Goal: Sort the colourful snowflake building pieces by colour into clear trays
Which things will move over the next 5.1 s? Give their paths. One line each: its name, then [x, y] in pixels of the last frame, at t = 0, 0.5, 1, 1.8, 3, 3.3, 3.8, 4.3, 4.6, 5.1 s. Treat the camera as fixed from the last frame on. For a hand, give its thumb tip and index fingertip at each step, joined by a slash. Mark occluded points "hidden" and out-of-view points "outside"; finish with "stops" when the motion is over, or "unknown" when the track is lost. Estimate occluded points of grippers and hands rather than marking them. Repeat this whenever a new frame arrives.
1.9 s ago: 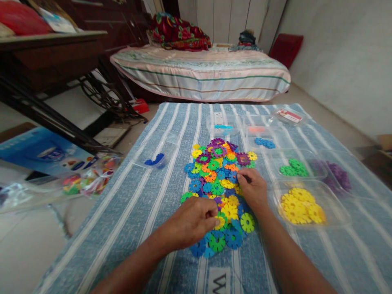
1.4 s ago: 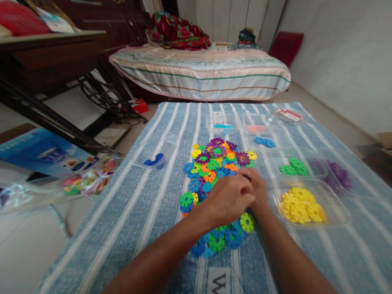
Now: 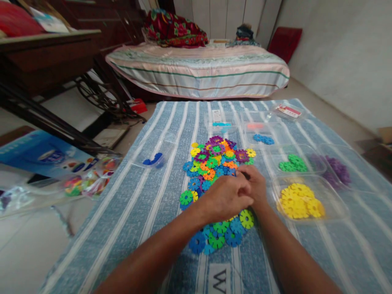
light blue snowflake piece: hidden hidden hidden hidden [245, 155] [226, 123] [223, 122] stops
blue snowflake piece: hidden hidden [216, 224] [216, 224] [216, 224] [216, 224] [216, 224] [246, 216] [265, 211] [298, 201]
left hand: [250, 203]/[249, 205] [217, 227]/[220, 221] [228, 195]/[222, 196] [230, 225]/[230, 227] [242, 153]/[243, 156] [228, 116]/[229, 118] [213, 194]/[212, 200] [216, 236]/[219, 224] [215, 232]/[213, 230] [277, 210]/[280, 209]

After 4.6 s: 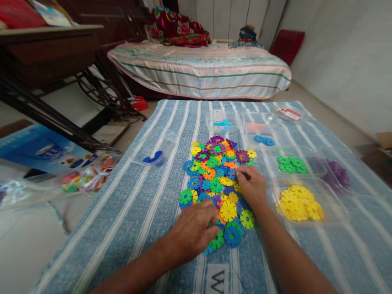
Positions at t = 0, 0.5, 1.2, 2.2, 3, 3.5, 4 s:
blue snowflake piece: [266, 212] [299, 203] [288, 191] stops
blue snowflake piece: [233, 235] [233, 235] [238, 235] [301, 207] stops
green snowflake piece: [216, 240] [216, 240] [216, 240] [216, 240] [219, 239] [220, 232] [293, 164]
left hand: [214, 231]/[213, 230] [278, 212]/[281, 211] [234, 245]/[234, 244] [265, 204]/[269, 213] [214, 243]/[216, 236] [220, 228]/[218, 231] [282, 161]/[283, 160]

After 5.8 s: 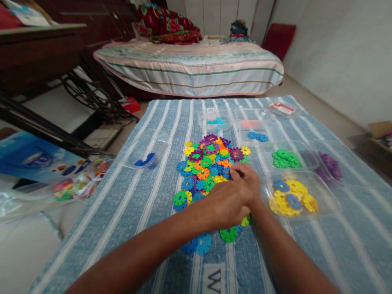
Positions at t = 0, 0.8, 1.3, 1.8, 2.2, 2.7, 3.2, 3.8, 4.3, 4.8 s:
green snowflake piece: [228, 233] [228, 233] [228, 233] [228, 233] [228, 233] [230, 224] hidden hidden hidden hidden
yellow snowflake piece: hidden hidden [224, 211] [224, 211] [224, 211] [224, 211] [224, 211] [224, 211] [223, 211] [282, 202]
left hand: [244, 207]/[244, 211] [224, 235]/[226, 236] [237, 195]/[233, 198] [255, 183]/[256, 187] [227, 232]/[229, 228] [226, 220]/[226, 222] [258, 174]/[260, 175] [221, 217]/[223, 212] [219, 218]/[220, 220] [273, 196]/[277, 197]

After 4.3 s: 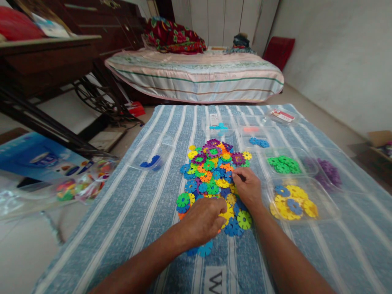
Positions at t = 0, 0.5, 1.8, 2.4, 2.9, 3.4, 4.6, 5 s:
blue snowflake piece: [294, 207] [294, 207] [258, 134] hidden hidden hidden hidden hidden
yellow snowflake piece: [226, 212] [282, 204] hidden hidden hidden hidden hidden hidden
orange snowflake piece: [215, 224] [215, 224] [215, 224] [215, 224] [215, 224] [215, 224] [215, 224] [222, 198]
left hand: [222, 220]/[222, 222] [274, 199]/[278, 200] [280, 162]/[280, 162] unknown

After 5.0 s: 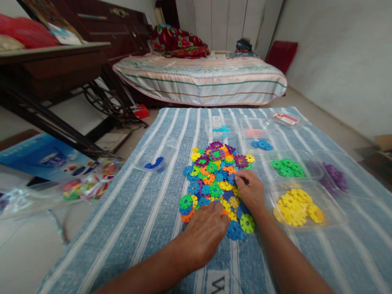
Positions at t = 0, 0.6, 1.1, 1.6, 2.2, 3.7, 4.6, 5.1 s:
orange snowflake piece: [225, 202] [235, 169] [258, 131] [258, 131] [258, 131] hidden hidden hidden
orange snowflake piece: hidden [222, 216] [222, 216] [222, 216] [226, 192] [256, 132] hidden hidden
purple snowflake piece: hidden hidden hidden hidden [214, 212] [216, 220] [220, 198] [320, 173]
left hand: [218, 232]/[224, 228] [237, 165]/[235, 165] [247, 148]/[246, 151] [220, 217]/[222, 215] [228, 194]/[223, 192] [215, 220]/[214, 218] [216, 196]/[215, 198] [192, 165]/[193, 167]
right hand: [237, 177]/[235, 178] [237, 177]/[234, 178] [237, 177]/[234, 177] [237, 177]/[234, 178] [237, 177]/[234, 177] [238, 177]/[234, 178] [226, 194]/[224, 200] [323, 172]/[323, 175]

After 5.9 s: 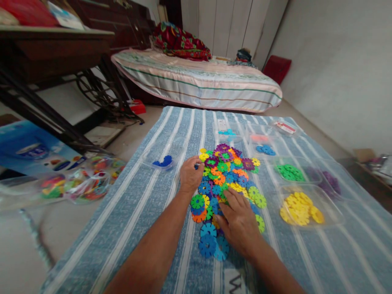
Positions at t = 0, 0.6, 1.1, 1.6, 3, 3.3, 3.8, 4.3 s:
blue snowflake piece: [221, 204] [272, 145] [266, 149] hidden hidden hidden hidden hidden
left hand: [202, 164]/[203, 164] [202, 163]/[203, 158] [204, 163]/[204, 158] [205, 160]/[203, 156] stops
right hand: [218, 213]/[218, 207] [272, 148]/[273, 146] [234, 208]/[235, 198] [246, 221]/[245, 215] [278, 260]/[273, 257] stops

